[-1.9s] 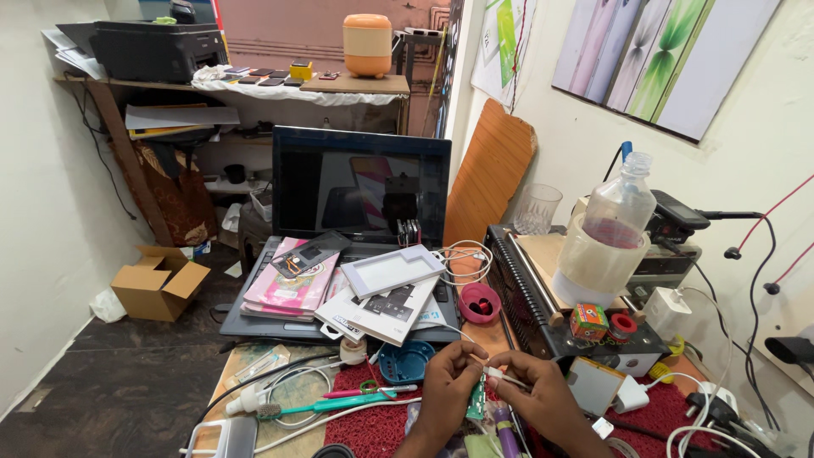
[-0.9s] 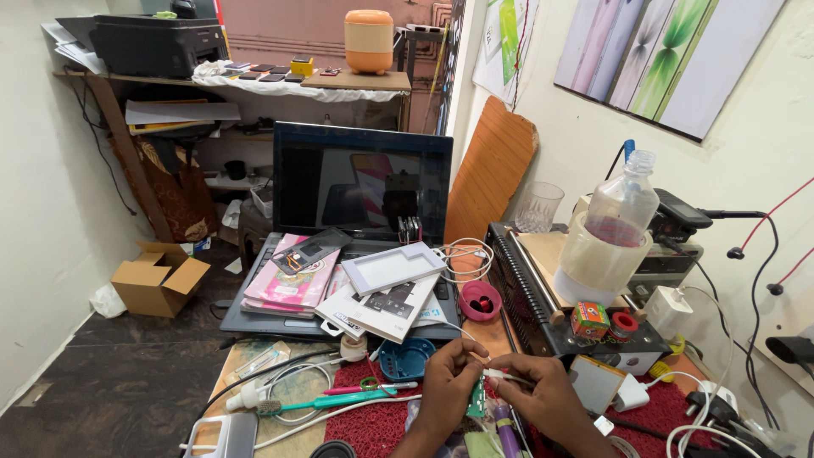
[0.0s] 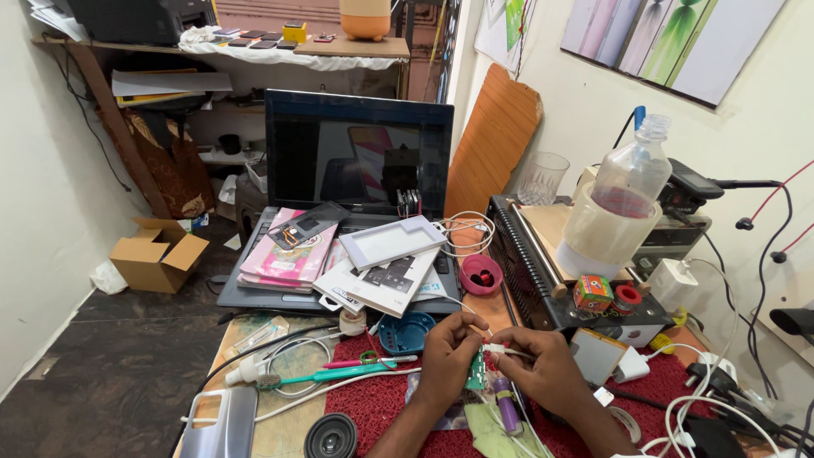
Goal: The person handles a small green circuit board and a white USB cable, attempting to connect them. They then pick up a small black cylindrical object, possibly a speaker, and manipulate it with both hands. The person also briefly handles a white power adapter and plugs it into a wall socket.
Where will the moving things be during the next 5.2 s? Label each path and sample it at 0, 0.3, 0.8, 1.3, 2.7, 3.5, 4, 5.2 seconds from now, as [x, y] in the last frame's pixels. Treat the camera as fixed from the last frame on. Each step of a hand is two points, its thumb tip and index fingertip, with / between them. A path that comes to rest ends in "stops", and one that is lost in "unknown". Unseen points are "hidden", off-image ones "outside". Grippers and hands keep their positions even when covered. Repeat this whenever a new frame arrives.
small green circuit board: [476, 371] [476, 372] [476, 373] [474, 378] [474, 381] [470, 382] [476, 375] [482, 356]
left hand: [478, 335]/[484, 329] [478, 335]/[484, 329] [478, 335]/[485, 332] [478, 342]/[487, 335] [484, 343]/[493, 342] [486, 344]/[495, 344] [487, 338]/[492, 334] [481, 331]/[484, 330]
right hand: [494, 356]/[494, 345] [494, 357]/[494, 347] [494, 357]/[493, 347] [493, 364]/[491, 347] [489, 368]/[499, 364] [485, 370]/[495, 365] [494, 363]/[491, 351] [499, 350]/[500, 332]

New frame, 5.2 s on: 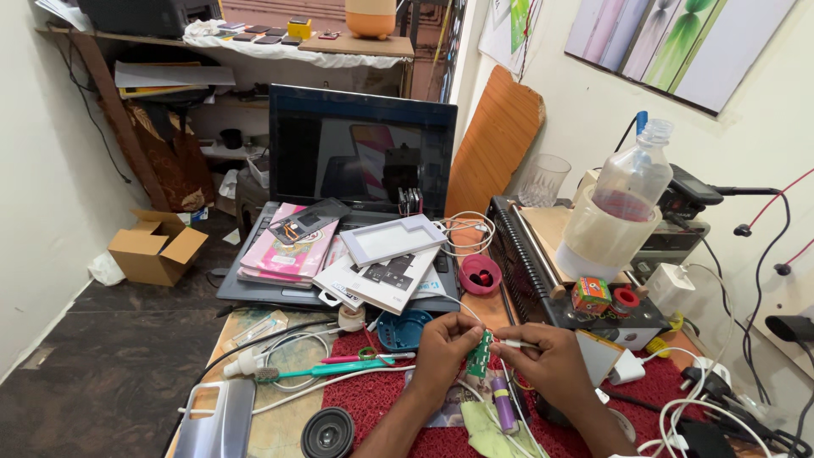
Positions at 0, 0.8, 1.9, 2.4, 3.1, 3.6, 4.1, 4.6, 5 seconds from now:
small green circuit board: [480, 355] [480, 352] [499, 351] [489, 347] [488, 347] [489, 349] stops
left hand: [480, 330]/[482, 330] [478, 327]/[484, 326] [484, 329]/[499, 331] [479, 323]/[496, 327] [480, 324]/[496, 329] [480, 326]/[497, 331] stops
right hand: [497, 349]/[499, 332] [499, 345]/[499, 335] [515, 344]/[507, 329] [507, 346]/[501, 331] [507, 347]/[500, 335] stops

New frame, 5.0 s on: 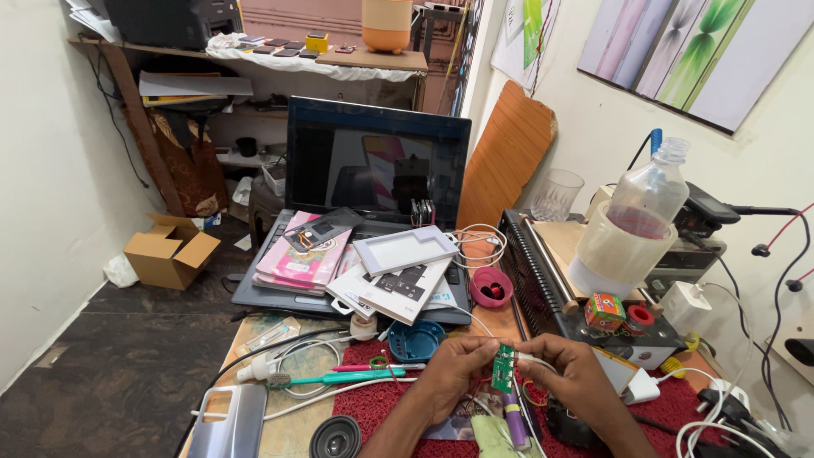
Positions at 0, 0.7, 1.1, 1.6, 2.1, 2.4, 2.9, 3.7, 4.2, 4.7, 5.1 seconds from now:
small green circuit board: [504, 369] [502, 367] [502, 367] [503, 367] [500, 368] [499, 368] [489, 359] [474, 351] [477, 357] [477, 360] [480, 364]
white USB cable: [533, 359] [532, 358] [531, 358] [533, 358] [527, 362] [527, 361] [516, 357] [511, 361] stops
left hand: [495, 342]/[514, 349] [494, 342]/[512, 349] [493, 342]/[512, 349] [495, 343]/[514, 349] [494, 346]/[509, 352] [494, 345]/[508, 351] [482, 334]/[497, 344] [462, 328]/[476, 333] [467, 334]/[482, 342] [467, 334]/[483, 345] [468, 331]/[487, 350]
right hand: [523, 366]/[513, 353] [521, 366]/[511, 350] [522, 366]/[511, 351] [519, 363]/[511, 351] [518, 366]/[514, 354] [515, 366]/[515, 354] [504, 362]/[503, 345] [502, 365]/[500, 356] [499, 373]/[496, 353] [501, 369]/[502, 355] [502, 370]/[503, 356]

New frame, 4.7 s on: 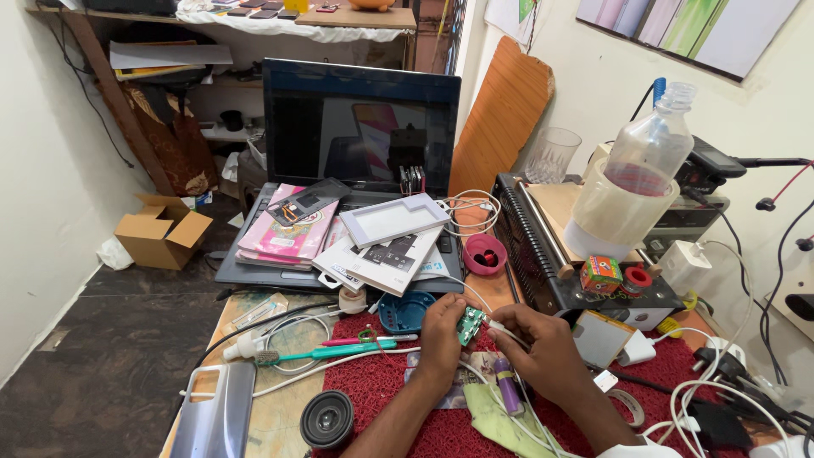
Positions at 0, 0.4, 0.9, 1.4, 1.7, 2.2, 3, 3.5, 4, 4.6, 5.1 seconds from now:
small green circuit board: [471, 326] [474, 329] [477, 329] [477, 322] [477, 322] [501, 285] [535, 270] [507, 294] [542, 273] [445, 423] [445, 423]
white USB cable: [505, 331] [506, 330] [505, 332] [503, 328] [502, 328] [517, 300] [526, 297] [519, 318] [561, 305] [486, 411] [486, 411]
thin red wire: hidden hidden hidden hidden hidden [480, 293] [490, 273] [480, 275] [498, 266] [451, 321] [483, 313]
left hand: [460, 300]/[476, 310] [461, 297]/[480, 316] [475, 297]/[489, 313] [474, 294]/[489, 313] [475, 295]/[491, 312] [450, 280]/[486, 295] [466, 291]/[469, 288] [460, 287]/[465, 280] [407, 263]/[405, 254] [464, 290]/[462, 263] [473, 312]/[486, 263]
right hand: [494, 334]/[495, 320] [495, 334]/[496, 321] [495, 334]/[497, 319] [492, 333]/[494, 318] [491, 330]/[492, 319] [511, 311]/[506, 309] [541, 292]/[532, 303] [521, 306]/[527, 323] [575, 282]/[571, 301] [492, 336]/[487, 326] [486, 326]/[484, 331]

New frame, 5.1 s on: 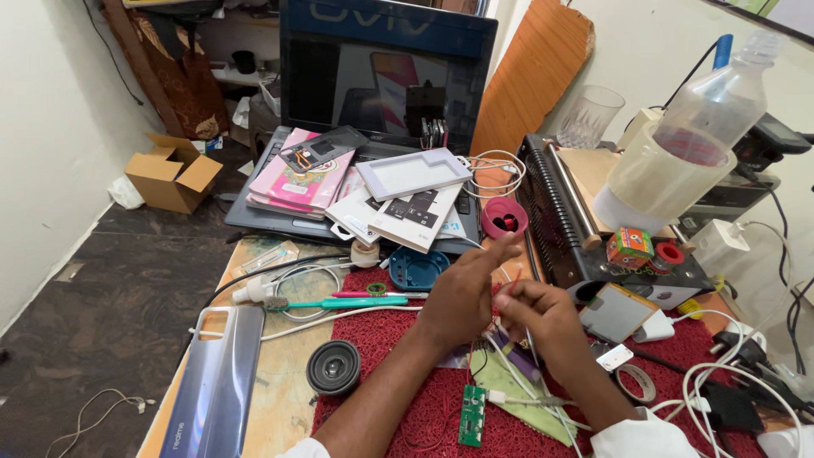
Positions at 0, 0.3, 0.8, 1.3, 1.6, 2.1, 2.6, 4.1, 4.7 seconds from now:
thin red wire: [499, 288] [507, 284] [510, 285] [511, 282] [495, 281] [520, 293] [497, 281] [519, 283] [513, 285]
left hand: [489, 285]/[509, 234] [498, 278]/[509, 258] [506, 288]/[512, 281] [499, 280]/[510, 270] [488, 270]/[502, 276] [514, 283]/[524, 288] [495, 268]/[502, 283] [518, 292]/[517, 283] [513, 286]/[502, 286]
right hand: [501, 301]/[497, 306] [514, 295]/[504, 309] [509, 303]/[503, 316] [528, 281]/[511, 295] [558, 275]/[546, 266] [605, 259]/[601, 258] [601, 267]/[581, 269] [526, 289]/[520, 288] [516, 295]/[509, 290]

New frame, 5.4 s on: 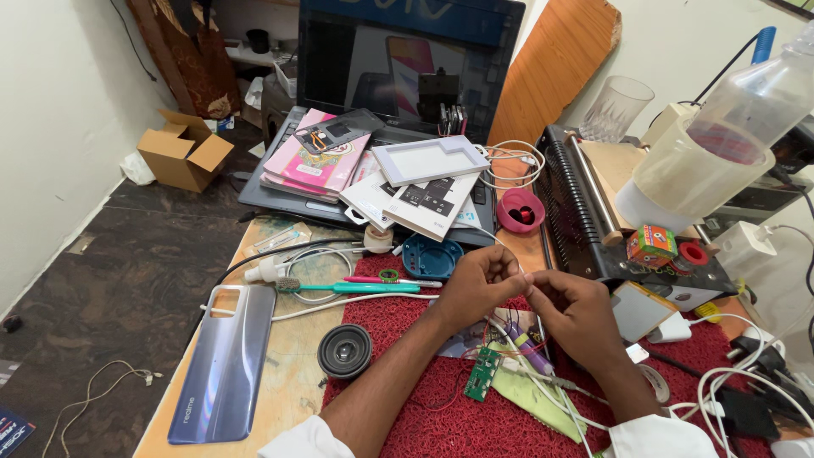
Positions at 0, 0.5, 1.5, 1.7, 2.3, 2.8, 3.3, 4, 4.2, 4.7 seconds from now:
small round black speaker: [345, 351] [345, 351] [345, 351] [345, 351] [372, 360] [395, 367] [404, 377] [415, 402] [405, 397] [402, 392]
thin red wire: [528, 281] [528, 278] [530, 283] [530, 280] [492, 314] stops
left hand: [528, 280]/[515, 279] [529, 278]/[522, 281] [531, 280]/[519, 281] [527, 279]/[517, 279] [440, 331]/[431, 272] [392, 376]/[402, 333] [398, 360]/[387, 342] [408, 407]/[394, 388] [411, 402]/[386, 366] [399, 387]/[404, 354]
right hand: [527, 290]/[525, 282] [529, 287]/[525, 282] [532, 295]/[529, 276] [546, 287]/[548, 261] [445, 397]/[448, 379] [461, 395]/[462, 390] [475, 391]/[472, 383] [443, 426]/[444, 412] [439, 422]/[442, 411] [434, 413]/[439, 406]

